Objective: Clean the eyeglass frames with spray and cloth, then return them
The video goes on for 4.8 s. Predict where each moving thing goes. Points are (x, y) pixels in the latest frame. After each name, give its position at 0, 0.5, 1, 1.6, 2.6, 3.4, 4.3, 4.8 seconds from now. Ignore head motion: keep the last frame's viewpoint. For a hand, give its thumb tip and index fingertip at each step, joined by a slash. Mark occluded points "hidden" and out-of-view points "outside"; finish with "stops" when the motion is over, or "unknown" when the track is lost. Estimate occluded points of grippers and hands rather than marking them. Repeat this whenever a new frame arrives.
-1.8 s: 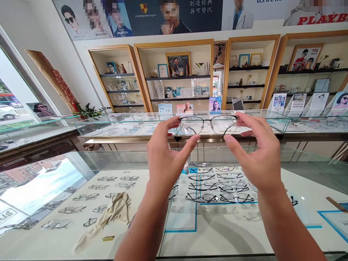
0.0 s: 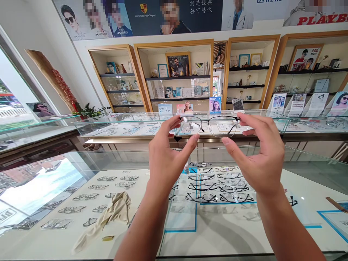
black half-rim eyeglasses: (207, 125) (206, 124) (206, 126) (206, 125) (211, 128) (212, 127) (212, 130) (211, 131)
left hand: (197, 136)/(183, 117) (196, 134)/(177, 116) (198, 135)/(177, 118) (198, 135)/(180, 117) (206, 140)/(181, 120) (205, 138)/(181, 117) (204, 137)/(182, 118) (204, 139)/(181, 126)
right hand: (228, 138)/(234, 114) (228, 137)/(231, 114) (227, 137)/(231, 114) (226, 139)/(235, 115) (241, 121)/(236, 119) (244, 122)/(240, 119) (246, 123)/(240, 122) (243, 122)/(240, 125)

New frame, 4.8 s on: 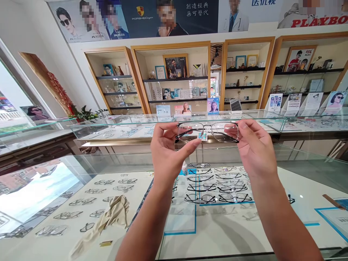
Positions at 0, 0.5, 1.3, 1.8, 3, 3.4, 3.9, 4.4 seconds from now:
black half-rim eyeglasses: (208, 132) (208, 132) (213, 133) (213, 134) (162, 172) (163, 172) (164, 168) hidden
left hand: (201, 139)/(178, 127) (205, 145)/(175, 128) (195, 131)/(204, 139) (196, 131)/(204, 144) (136, 192)/(135, 191) (136, 192)/(136, 191) (135, 192)/(136, 192) (135, 194)/(138, 194)
right hand: (239, 123)/(236, 125) (240, 122)/(237, 125) (209, 144)/(207, 138) (209, 147)/(208, 142) (165, 175)/(166, 177) (169, 176)/(169, 179) (170, 166)/(171, 167) (168, 167)/(167, 166)

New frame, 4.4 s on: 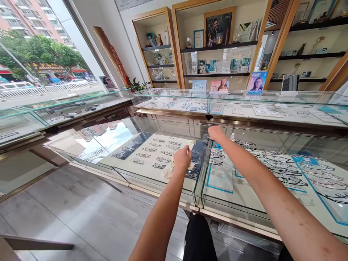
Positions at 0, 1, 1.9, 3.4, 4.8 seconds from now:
round thin-rimmed eyeglasses: hidden (265, 137) (261, 143) (259, 141) (300, 136)
left hand: (188, 151)/(189, 151) (231, 130)/(229, 133) (262, 141)/(257, 143) (243, 133)/(243, 132) (235, 136)/(228, 126)
right hand: (212, 137)/(210, 137) (268, 140)/(267, 139) (271, 146)/(260, 142) (268, 147)/(268, 149) (307, 136)/(300, 137)

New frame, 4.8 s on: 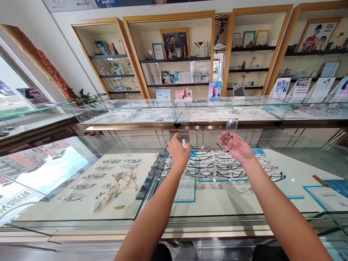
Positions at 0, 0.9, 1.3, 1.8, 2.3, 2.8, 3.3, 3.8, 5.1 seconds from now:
round thin-rimmed eyeglasses: (229, 135) (223, 139) (212, 144) (207, 147) (216, 141) (221, 138) (221, 139) (222, 138) (221, 141)
small white spray bottle: (184, 145) (192, 143) (189, 146) (196, 150) (203, 154) (179, 138) (184, 146) stops
beige cleaning cloth: (117, 188) (117, 188) (117, 188) (117, 188) (117, 188) (117, 188) (117, 188) (117, 188) (127, 180)
left hand: (187, 143)/(179, 134) (189, 134)/(196, 143) (182, 132)/(193, 149) (200, 142)/(198, 154) (210, 150)/(202, 159) (182, 141)/(182, 140) (187, 149)/(184, 147) (190, 146)/(183, 142) (123, 177)/(125, 180)
right hand: (233, 135)/(230, 135) (222, 141)/(223, 142) (213, 146)/(214, 149) (208, 152)/(210, 154) (217, 142)/(218, 145) (222, 139)/(223, 142) (222, 139)/(224, 142) (224, 139)/(225, 141) (223, 142)/(224, 142)

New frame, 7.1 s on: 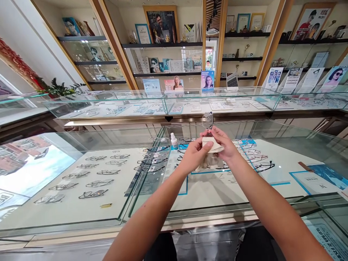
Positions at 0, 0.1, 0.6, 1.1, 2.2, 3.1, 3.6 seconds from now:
left hand: (215, 142)/(214, 145) (216, 145)/(215, 145) (213, 147)/(214, 148) (210, 141)/(210, 143) (212, 148)/(211, 140) (211, 148)/(209, 146) (199, 134)/(202, 143)

